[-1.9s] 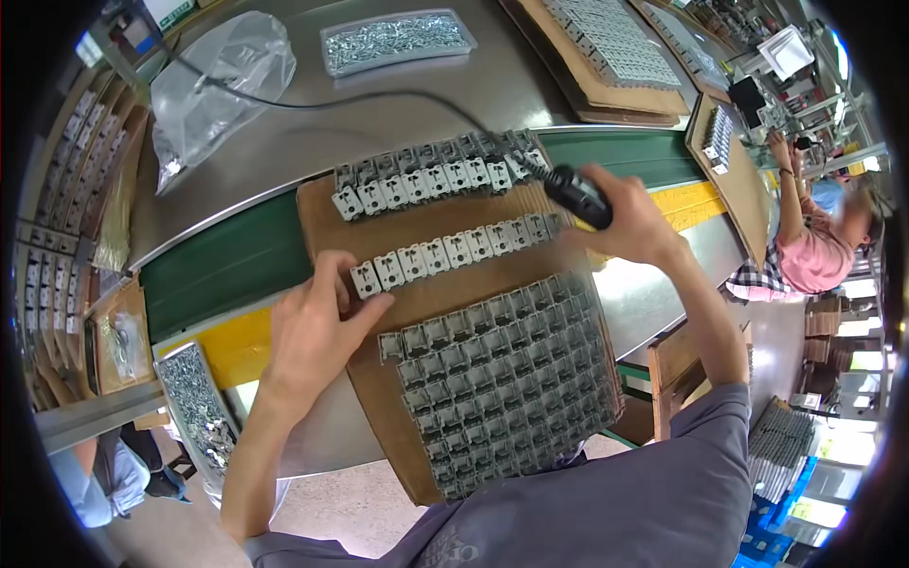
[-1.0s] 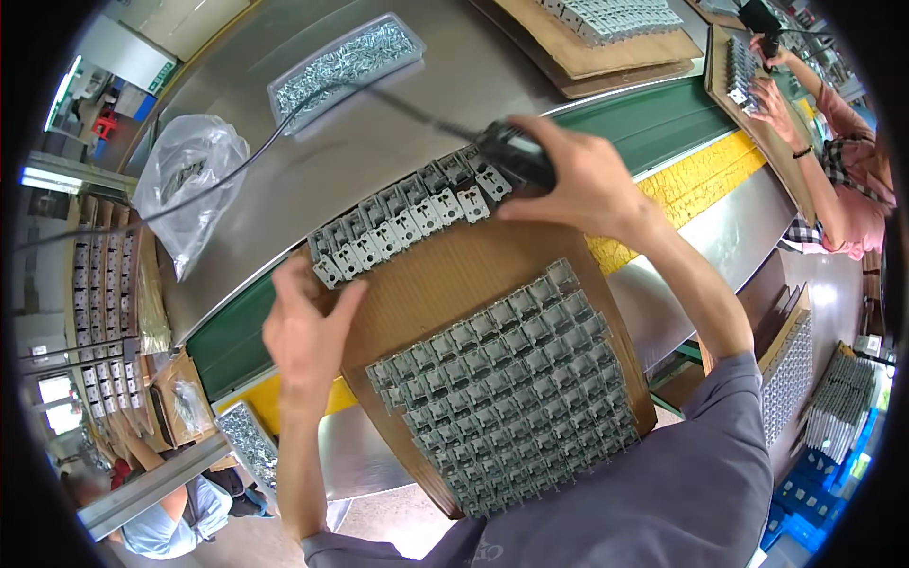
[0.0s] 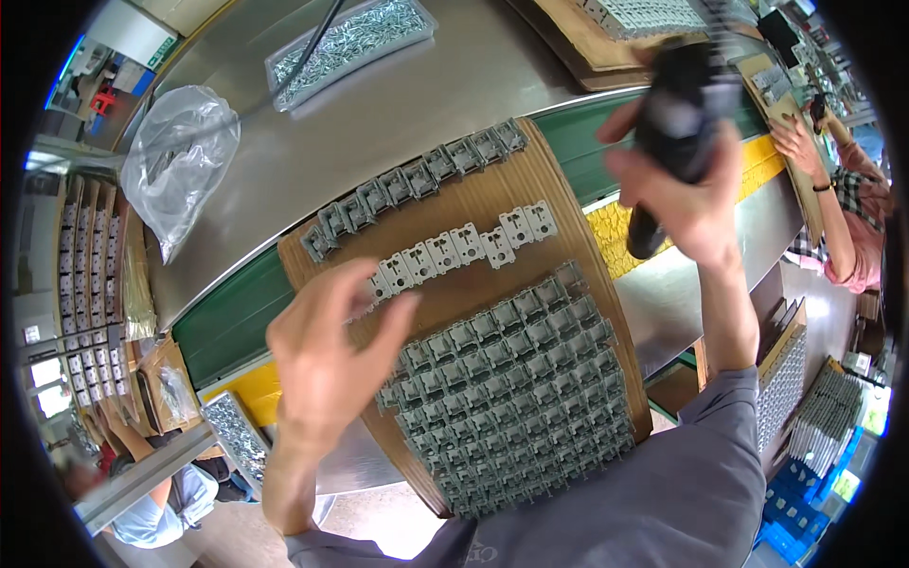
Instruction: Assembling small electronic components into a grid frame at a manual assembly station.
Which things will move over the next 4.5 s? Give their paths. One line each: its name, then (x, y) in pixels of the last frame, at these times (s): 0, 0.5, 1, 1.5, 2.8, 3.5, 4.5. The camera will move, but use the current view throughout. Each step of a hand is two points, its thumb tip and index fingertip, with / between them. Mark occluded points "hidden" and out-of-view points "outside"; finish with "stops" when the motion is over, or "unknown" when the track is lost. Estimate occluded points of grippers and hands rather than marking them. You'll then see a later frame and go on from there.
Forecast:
black electric screwdriver: (676, 135) (717, 129) (708, 165) (697, 161) (682, 175) (666, 310) (572, 174)
row of metal brackets: (449, 251) (415, 263) (426, 262) (433, 258) (425, 261) (426, 257) (403, 264)
left hand: (394, 303)/(365, 266) (532, 248)/(522, 218) (539, 231)/(545, 204) (541, 230)/(549, 198) (526, 233)/(527, 208) (522, 241)/(530, 209) (499, 239)/(504, 211)
right hand: (616, 159)/(623, 70) (624, 124)/(655, 17) (600, 163)/(652, 41) (648, 141)/(683, 21) (652, 145)/(662, 79) (591, 159)/(611, 67) (490, 185)/(497, 64)

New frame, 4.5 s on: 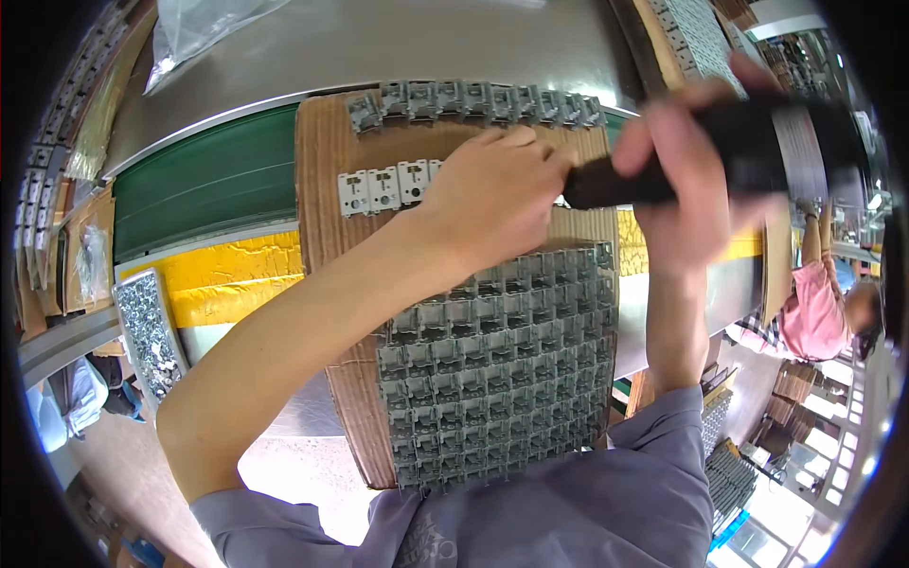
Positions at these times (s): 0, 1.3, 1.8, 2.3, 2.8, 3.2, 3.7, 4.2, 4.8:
black electric screwdriver: (717, 153) (711, 133) (729, 172) (690, 124) (690, 161) (661, 103) (654, 147) (657, 172) (613, 56)
row of metal brackets: (426, 180) (431, 180) (420, 182) (416, 183) (381, 189) (384, 186) (496, 198) stops
left hand: (540, 194)/(552, 172) (541, 197)/(551, 168) (520, 198)/(540, 173) (517, 196)/(529, 173) (493, 193)/(510, 165) (497, 194)/(510, 160) (468, 193)/(494, 155) stops
right hand: (657, 125)/(694, 54) (675, 101)/(710, 47) (700, 125)/(742, 68) (661, 89)/(695, 29) (636, 120)/(696, 35) (615, 62)/outside (621, 149)/(693, 33) (583, 103)/outside (515, 28)/outside

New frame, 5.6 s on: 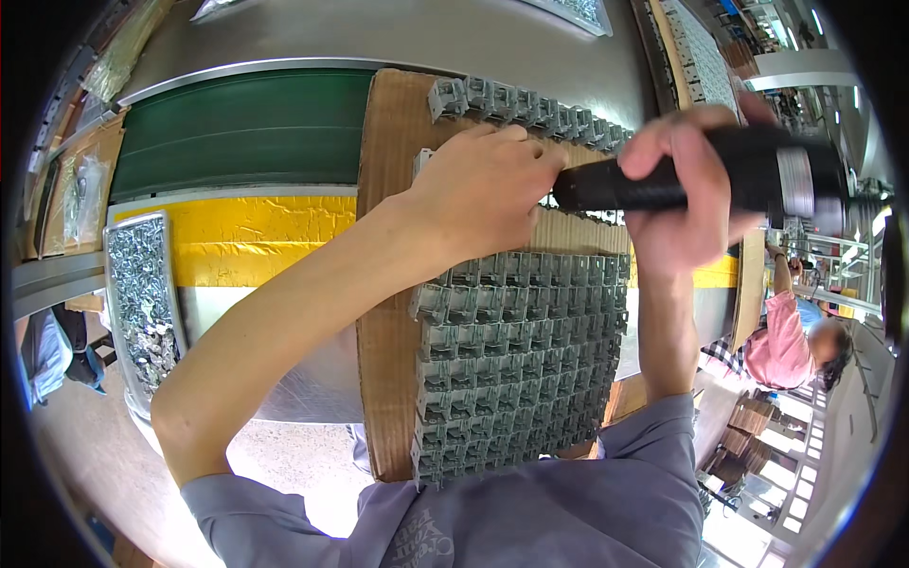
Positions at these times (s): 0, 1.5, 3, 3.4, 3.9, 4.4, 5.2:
black electric screwdriver: (703, 173) (691, 117) (687, 168) (685, 111) (680, 109) (689, 168) (696, 155)
row of metal brackets: (547, 200) (548, 198) (528, 196) (531, 194) (526, 193) (527, 196) (526, 187)
left hand: (521, 194)/(544, 163) (518, 188)/(543, 158) (492, 183)/(520, 156) (498, 186)/(526, 157) (495, 184)/(529, 153) (501, 187)/(535, 156) (483, 192)/(515, 162)
right hand: (675, 133)/(722, 73) (654, 72)/(688, 33) (649, 125)/(685, 57) (614, 61)/(659, 19) (624, 64)/(675, 24) (641, 126)/(702, 51) (688, 119)/(729, 54)

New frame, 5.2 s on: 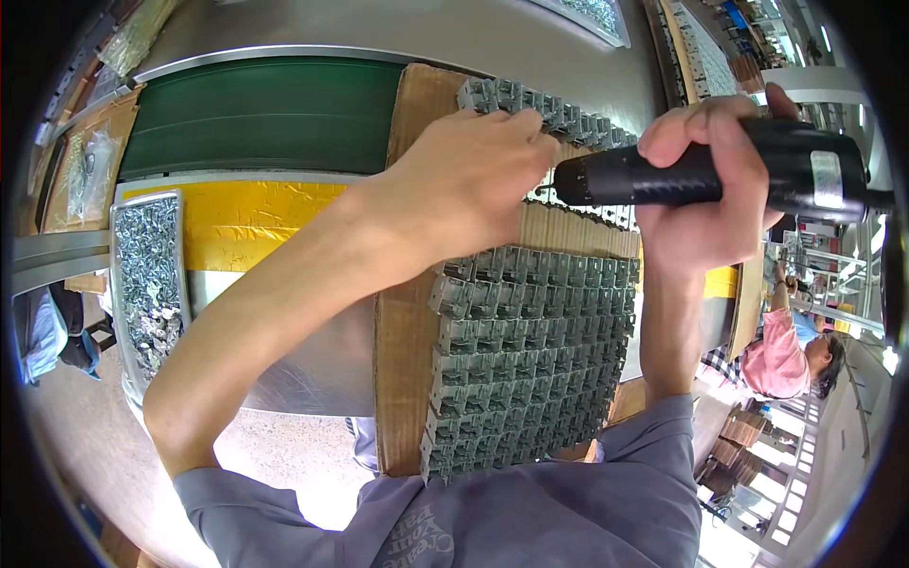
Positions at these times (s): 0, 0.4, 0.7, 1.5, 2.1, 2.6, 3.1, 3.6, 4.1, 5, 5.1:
black electric screwdriver: (717, 170) (677, 153) (675, 157) (654, 157) (628, 225) (569, 127) (580, 47) (700, 131) (714, 32) (688, 70) (685, 75)
row of metal brackets: (545, 190) (527, 193) (527, 194) (503, 192) (495, 188) (508, 194) (530, 186) (539, 182) (548, 187) (537, 175) (534, 166)
left hand: (503, 193)/(536, 165) (497, 180)/(532, 151) (499, 186)/(531, 155) (470, 181)/(498, 155) (470, 185)/(496, 159) (447, 182)/(472, 149) (442, 183)/(468, 148) (455, 164)/(465, 137) (431, 186)/(452, 159) (468, 174)/(438, 149) (478, 157)/(438, 146)
right hand: (713, 137)/(752, 80) (670, 121)/(704, 78) (670, 111)/(700, 50) (665, 99)/(670, 48) (609, 160)/(662, 85) (611, 72)/(615, 44) (554, 24)/outside (753, 64)/(710, 2) (688, 29)/(708, 35) (608, 201)/(617, 184) (612, 182)/(615, 176)

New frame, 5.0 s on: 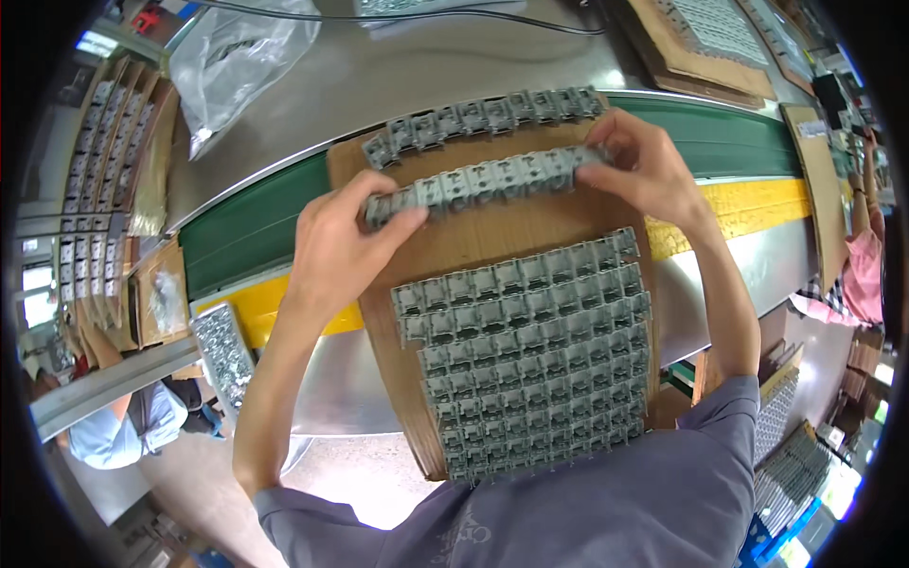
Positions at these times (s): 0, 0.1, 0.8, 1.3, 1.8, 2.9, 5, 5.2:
row of metal brackets: (486, 182) (480, 174) (486, 138) (504, 230) hidden hidden hidden hidden
row of metal brackets: (483, 116) (483, 116) (483, 121) (499, 205) hidden hidden hidden hidden
grid of metal brackets: (534, 365) (534, 365) (534, 365) (528, 328) (532, 333) (581, 332) (455, 191) (455, 191)
brown cardboard sheet: (504, 287) (504, 287) (504, 287) (504, 287) (501, 284) (533, 295) (476, 228) (476, 228)
left hand: (414, 214)/(387, 202) (415, 196)/(389, 198) (443, 169)/(433, 126) (369, 227)/(375, 172) (348, 150)/(345, 132) (410, 170)/(400, 183) (371, 375)/(372, 364) (386, 377)/(385, 368)
right hand: (585, 169)/(590, 145) (579, 148)/(585, 137) (538, 134)/(530, 106) (615, 159)/(573, 117) (695, 314)/(692, 296) (668, 381)/(662, 363) (651, 360)/(634, 365) (602, 337)/(593, 338)

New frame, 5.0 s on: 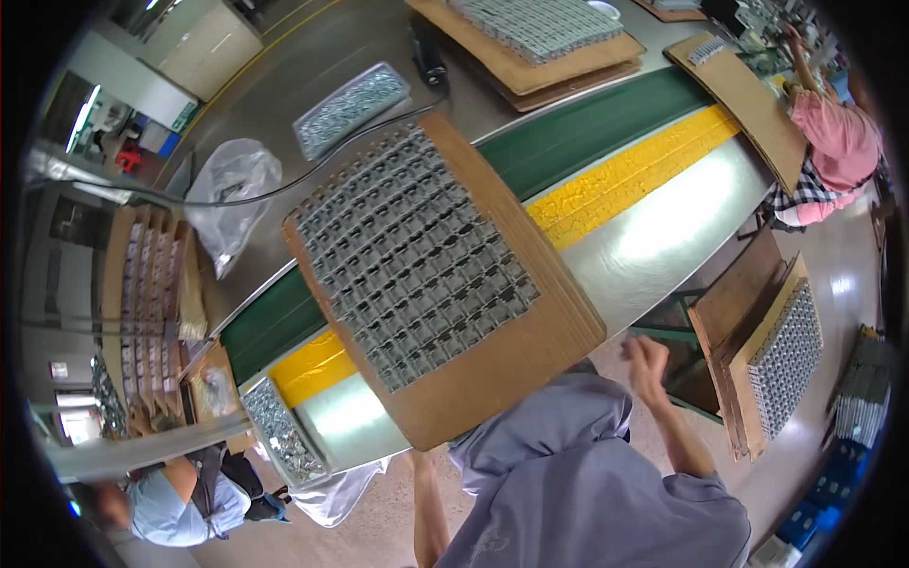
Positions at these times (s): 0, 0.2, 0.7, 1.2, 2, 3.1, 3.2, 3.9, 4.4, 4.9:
grid of metal brackets: (409, 253) (409, 253) (409, 253) (409, 253) (434, 246) (454, 291) (454, 290) (443, 267) stops
clear tray of screws and metal clips: (284, 432) (284, 432) (284, 432) (284, 432) (284, 432) (284, 432) (284, 432) (284, 432) (298, 419) (281, 425)
left hand: (414, 423)/(415, 415) (431, 427)/(430, 421) (449, 425)/(442, 417) (377, 426)/(390, 387) (335, 235)/(333, 214) (420, 415)/(397, 365) (421, 411)/(401, 361) (421, 373)/(365, 342) (332, 464)/(331, 468) (299, 470)/(293, 469)
right hand: (644, 337)/(633, 349) (612, 341)/(607, 346) (602, 326)/(601, 326) (619, 304)/(609, 299) (462, 142)/(465, 127) (591, 316)/(577, 257) (587, 313)/(573, 254) (586, 262)/(578, 220) (277, 362)/(266, 356) (294, 350)/(269, 352)

